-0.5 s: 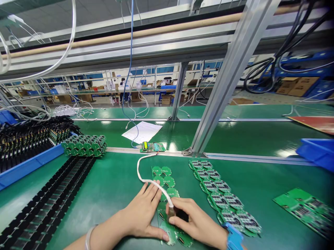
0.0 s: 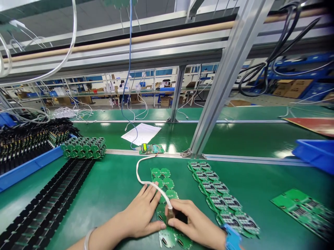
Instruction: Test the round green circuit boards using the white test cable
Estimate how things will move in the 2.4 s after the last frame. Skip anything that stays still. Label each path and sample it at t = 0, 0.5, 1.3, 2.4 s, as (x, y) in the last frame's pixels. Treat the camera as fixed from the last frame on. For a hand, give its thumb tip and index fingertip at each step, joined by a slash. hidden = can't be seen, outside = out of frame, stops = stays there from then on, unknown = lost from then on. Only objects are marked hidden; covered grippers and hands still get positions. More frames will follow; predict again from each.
white test cable with plug: (145, 183) (145, 183) (145, 182) (161, 173)
right hand: (166, 219)/(173, 223) (166, 219)/(172, 223) (166, 219)/(171, 223) (182, 161)/(181, 158)

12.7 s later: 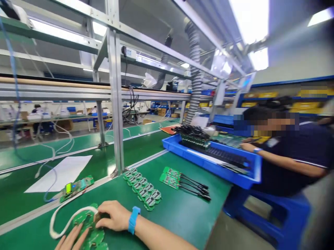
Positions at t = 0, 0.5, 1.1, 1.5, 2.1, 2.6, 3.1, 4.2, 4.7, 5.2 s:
white test cable with plug: (64, 232) (67, 230) (68, 231) (67, 233) (70, 230) (71, 231) (70, 233) (67, 234) (67, 229) (67, 230)
panel of round green circuit boards: hidden hidden outside outside outside outside outside outside (91, 242) (89, 242)
right hand: (90, 231)/(96, 224) (93, 227)/(97, 225) (97, 225)/(100, 228) (97, 225)/(99, 228) (99, 223)/(100, 225) (99, 234)/(102, 232) (97, 239)/(103, 238) (96, 241)/(102, 241) (95, 231)/(98, 234) (95, 229)/(97, 232)

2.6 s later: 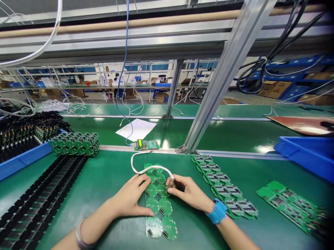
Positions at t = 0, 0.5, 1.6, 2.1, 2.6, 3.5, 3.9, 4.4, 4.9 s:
panel of round green circuit boards: (159, 198) (158, 197) (157, 196) (155, 187) (155, 186) stops
left hand: (155, 218)/(152, 180) (155, 219)/(153, 180) (155, 216)/(152, 179) (151, 202)/(149, 175) (155, 213)/(151, 176) (155, 222)/(151, 177) (155, 222)/(152, 177) unknown
right hand: (166, 188)/(167, 188) (166, 191)/(169, 193) (163, 191)/(167, 194) (162, 183)/(163, 187) (162, 181)/(162, 184) (162, 181)/(161, 182) (162, 181)/(160, 180) (163, 182)/(161, 182) (165, 193)/(166, 194)

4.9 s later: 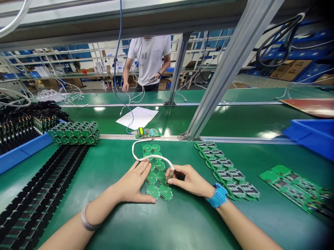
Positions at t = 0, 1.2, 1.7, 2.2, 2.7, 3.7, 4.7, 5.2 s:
white test cable with plug: (144, 158) (142, 159) (142, 160) (142, 159) (141, 160) (142, 160) (153, 158) (156, 155)
left hand: (156, 206)/(153, 165) (156, 207)/(153, 165) (154, 206)/(153, 167) (156, 204)/(161, 172) stops
right hand: (166, 180)/(167, 180) (163, 182)/(166, 184) (162, 183)/(166, 183) (161, 185)/(163, 181) (162, 183)/(161, 181) (162, 182)/(164, 182) (179, 156)/(172, 154) (178, 143)/(177, 147)

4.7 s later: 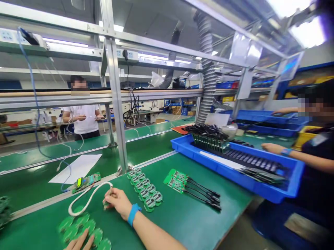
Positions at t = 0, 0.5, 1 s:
white test cable with plug: (83, 210) (91, 204) (94, 206)
right hand: (104, 196)/(106, 196) (109, 184)/(112, 187) (112, 191)/(113, 190)

